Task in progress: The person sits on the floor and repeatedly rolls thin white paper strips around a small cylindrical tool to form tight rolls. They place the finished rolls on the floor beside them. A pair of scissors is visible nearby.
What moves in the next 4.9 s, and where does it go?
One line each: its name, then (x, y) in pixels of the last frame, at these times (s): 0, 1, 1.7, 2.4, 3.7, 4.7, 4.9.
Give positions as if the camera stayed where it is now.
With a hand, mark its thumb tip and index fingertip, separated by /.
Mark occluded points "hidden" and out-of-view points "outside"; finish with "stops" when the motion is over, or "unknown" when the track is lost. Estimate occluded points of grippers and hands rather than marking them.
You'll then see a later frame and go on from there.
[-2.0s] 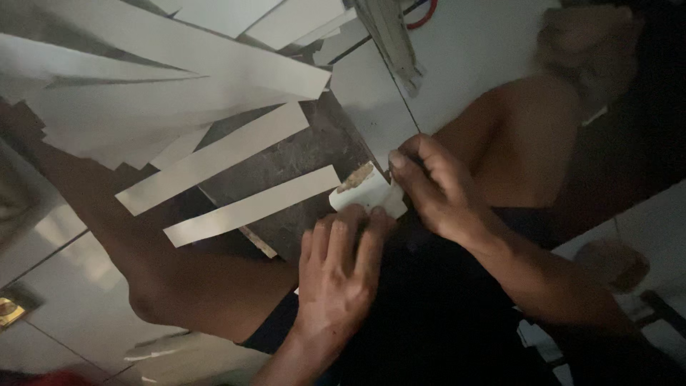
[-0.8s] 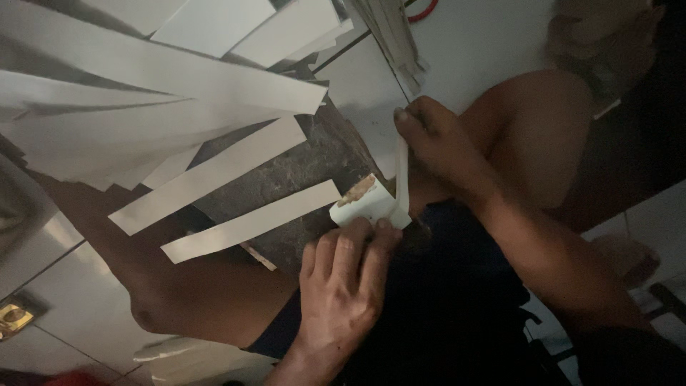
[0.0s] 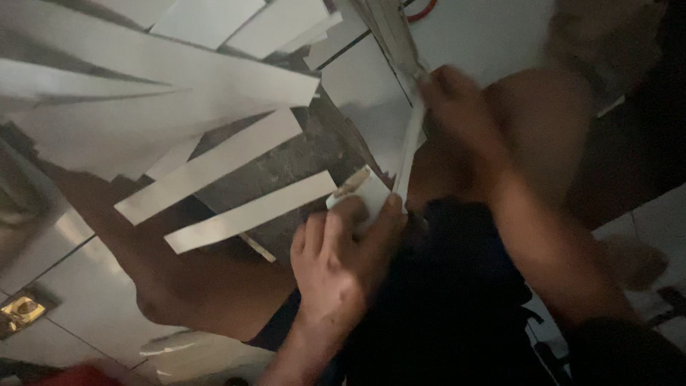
white paper strip: hidden (275, 290) (269, 289) (290, 316) (400, 196) (402, 186) (401, 182)
left hand: (396, 224)/(399, 197) (371, 270)/(366, 238) (365, 255)/(367, 236) (374, 251)/(381, 222) (377, 245)/(385, 215) (382, 241)/(386, 218) (384, 241)/(387, 218)
right hand: (427, 84)/(430, 92) (413, 225)/(402, 208) (410, 220)/(387, 216) (411, 195)/(406, 187) (404, 155)/(404, 166) (397, 136)/(400, 149) (394, 131)/(397, 142)

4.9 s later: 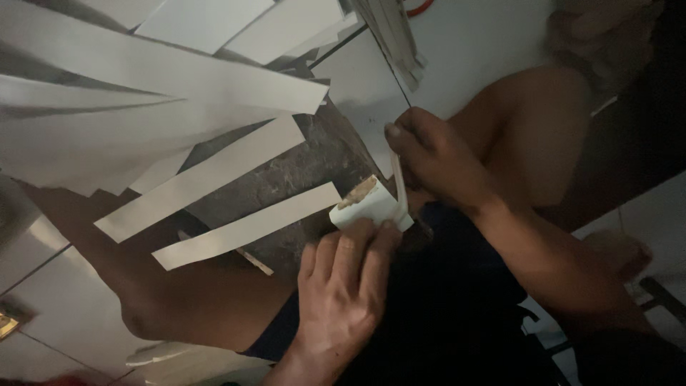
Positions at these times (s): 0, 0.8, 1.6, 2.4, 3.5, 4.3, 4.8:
white paper strip: (399, 186) (397, 179) (393, 176) (508, 32) (411, 21) (395, 30) hidden
white paper strip: (247, 227) (247, 227) (247, 227) (247, 227) (296, 239) (328, 263) (253, 326)
left hand: (384, 249)/(386, 226) (385, 250)/(389, 229) (395, 252)/(400, 224) (377, 276)/(384, 268) (295, 274)/(287, 254) (348, 293)/(348, 276) (351, 287)/(341, 267)
right hand: (389, 130)/(391, 141) (382, 114)/(389, 125) (376, 104)/(382, 117) (530, 54)/(536, 42) (429, 69)/(438, 55) (416, 63)/(427, 53) (426, 114)/(425, 99)

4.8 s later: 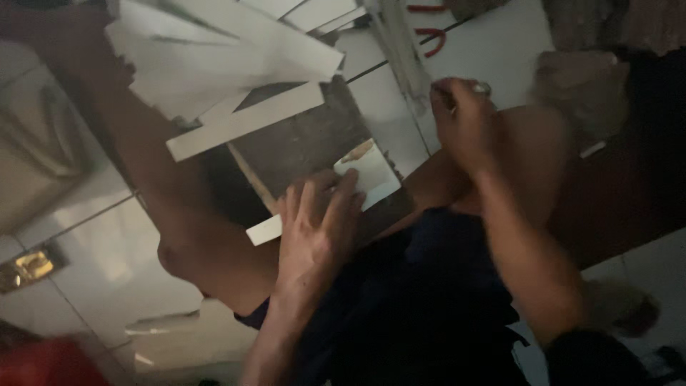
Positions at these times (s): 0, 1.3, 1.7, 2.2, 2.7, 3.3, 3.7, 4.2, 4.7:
white paper strip: (270, 228) (283, 254) (299, 256) (390, 178) (398, 178) (402, 165) (403, 161) (401, 163) (414, 152)
left hand: (358, 201)/(353, 172) (358, 213)/(372, 180) (370, 195)/(375, 173) (377, 191)/(373, 173) (382, 200)/(378, 178) (380, 201)/(381, 177) (386, 198)/(382, 178) (384, 196)/(385, 178) (390, 198)/(396, 171)
right hand: (435, 98)/(435, 88) (414, 164)/(407, 154) (390, 153)/(391, 162) (395, 140)/(394, 155) (401, 134)/(402, 145) (404, 116)/(402, 133) (403, 111)/(404, 123) (404, 111)/(405, 126) (436, 100)/(434, 112)

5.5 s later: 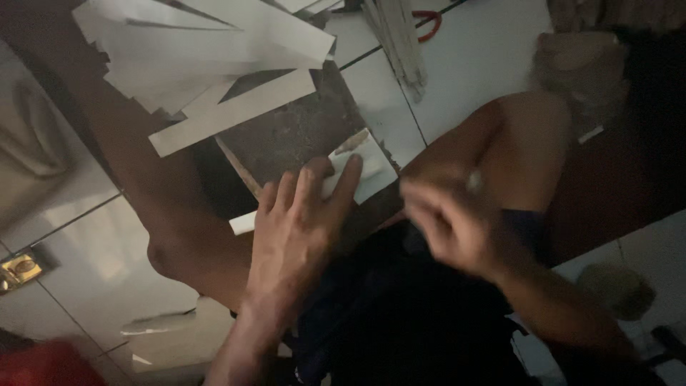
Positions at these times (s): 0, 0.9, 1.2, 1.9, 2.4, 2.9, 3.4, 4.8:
white paper strip: (247, 223) (247, 217) (249, 219) (288, 239) (379, 154) (384, 155) (385, 151) (385, 149)
left hand: (336, 211)/(353, 164) (346, 197)/(351, 170) (345, 204)/(353, 172) (364, 184)/(370, 148) (364, 182)/(368, 157) (363, 190)/(369, 163) (365, 188)/(370, 162) (366, 190)/(375, 171)
right hand: (399, 210)/(399, 188) (384, 173)/(370, 161) (377, 173)/(372, 164) (381, 138)/(382, 147) (384, 129)/(383, 145) (386, 123)/(386, 137) (382, 115)/(385, 135) (377, 107)/(382, 127)

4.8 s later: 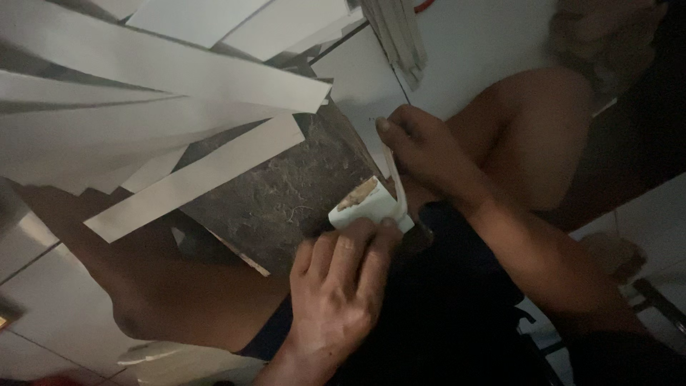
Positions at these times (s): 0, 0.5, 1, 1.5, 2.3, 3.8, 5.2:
white paper strip: (195, 177) (195, 177) (195, 177) (195, 177) (195, 177) (246, 310) (281, 345)
left hand: (379, 248)/(388, 228) (382, 247)/(388, 226) (384, 249)/(391, 225) (397, 253)/(406, 233) (388, 294)/(399, 282) (338, 312)/(345, 290) (356, 277)/(363, 257)
right hand: (379, 123)/(386, 140) (377, 116)/(385, 131) (374, 113)/(384, 129) (377, 105)/(386, 117) (494, 57)/(499, 47) (397, 260)/(382, 242) (373, 216)/(371, 221)

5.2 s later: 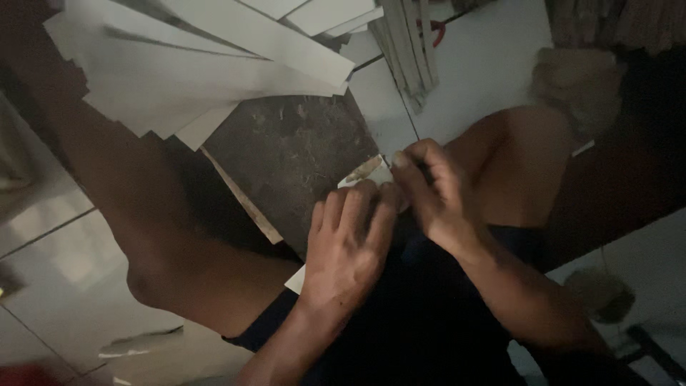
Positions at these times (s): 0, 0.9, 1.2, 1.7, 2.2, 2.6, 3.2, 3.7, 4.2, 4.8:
white paper strip: (298, 279) (402, 181) (402, 173) (405, 165) (404, 166) (420, 152) hidden hidden hidden hidden
white paper strip: hidden hidden hidden hidden hidden hidden (376, 183) (255, 270) (254, 268) (271, 296)
left hand: (377, 217)/(389, 192) (393, 214)/(385, 195) (389, 217)/(388, 197) (390, 214)/(389, 198) (396, 215)/(394, 193) (385, 224)/(402, 192) (366, 236)/(358, 184) (361, 252)/(360, 215) (364, 242)/(368, 227) (362, 246)/(379, 223)
right hand: (398, 165)/(394, 173) (405, 133)/(404, 148) (407, 122)/(406, 139) (407, 108)/(407, 124) (407, 106)/(404, 122) (474, 89)/(473, 104) (395, 322)/(400, 298) (397, 220)/(382, 205) (406, 217)/(393, 210) (417, 196)/(404, 184)

